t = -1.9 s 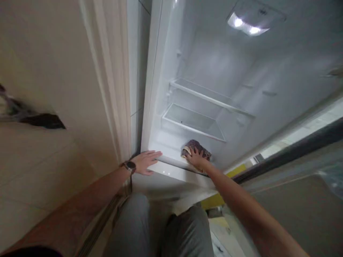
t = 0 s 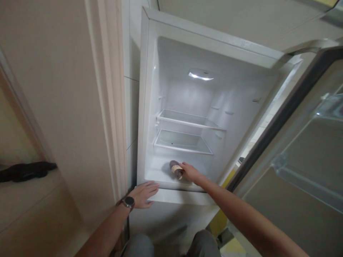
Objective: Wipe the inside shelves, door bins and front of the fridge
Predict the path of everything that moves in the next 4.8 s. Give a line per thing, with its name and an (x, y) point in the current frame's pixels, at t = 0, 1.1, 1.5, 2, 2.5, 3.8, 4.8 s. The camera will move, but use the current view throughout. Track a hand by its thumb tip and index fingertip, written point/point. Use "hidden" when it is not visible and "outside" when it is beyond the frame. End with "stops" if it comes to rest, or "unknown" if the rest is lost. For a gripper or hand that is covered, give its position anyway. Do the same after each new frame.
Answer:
brown patterned cloth: (177, 170) (194, 149) (198, 144) (199, 144) (199, 144) (195, 140) (192, 140)
left hand: (154, 203)/(159, 191) (153, 204)/(159, 192) (153, 206)/(159, 193) (152, 207)/(159, 194) (151, 204)/(158, 193) (169, 186)/(174, 173) (167, 187)/(173, 173)

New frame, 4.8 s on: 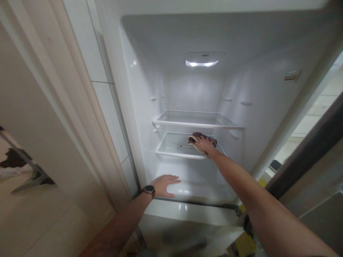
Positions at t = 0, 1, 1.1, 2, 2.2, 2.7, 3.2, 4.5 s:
brown patterned cloth: (202, 142) (186, 139) (191, 139) (199, 148) (196, 146) (194, 140) (184, 137) (171, 144)
right hand: (195, 142)/(195, 138) (181, 138)/(182, 135) (186, 137)/(186, 135) (192, 149)/(191, 145) (191, 146)/(190, 143) (187, 140)/(187, 136) (176, 137)/(177, 134) (159, 145)/(163, 142)

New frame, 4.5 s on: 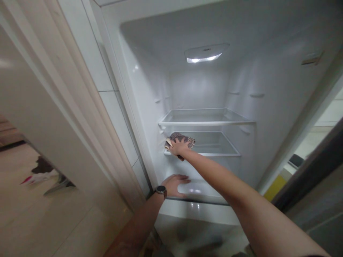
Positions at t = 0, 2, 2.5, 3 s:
brown patterned cloth: (179, 143) (184, 136) (187, 140) (187, 145)
right hand: (167, 146)/(170, 142) (180, 133)/(180, 130) (184, 136)/(183, 138) (182, 148)/(181, 143)

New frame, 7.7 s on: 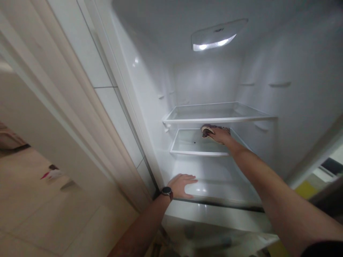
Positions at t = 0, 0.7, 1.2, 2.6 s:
brown patterned cloth: (215, 133) (226, 140) (226, 136) (186, 141)
right hand: (207, 133)/(208, 130) (219, 143)/(219, 137) (217, 136)/(217, 131) (177, 150)/(178, 141)

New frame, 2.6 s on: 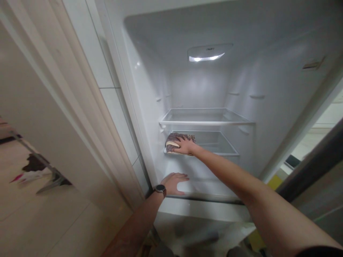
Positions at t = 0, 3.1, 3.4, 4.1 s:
right hand: (171, 151)/(171, 142) (200, 176)/(202, 168) stops

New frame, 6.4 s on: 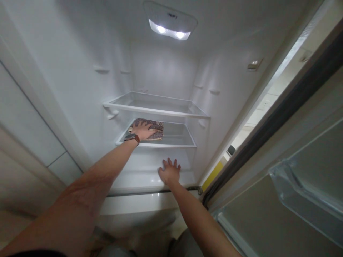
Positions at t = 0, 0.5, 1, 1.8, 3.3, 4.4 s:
brown patterned cloth: (146, 130) (150, 133) (152, 134) (156, 127) (158, 133) (163, 127)
left hand: (158, 131)/(155, 125) (160, 135)/(155, 129) (162, 136)/(157, 129) (166, 128)/(161, 123) (169, 136)/(164, 130) (174, 128)/(169, 122)

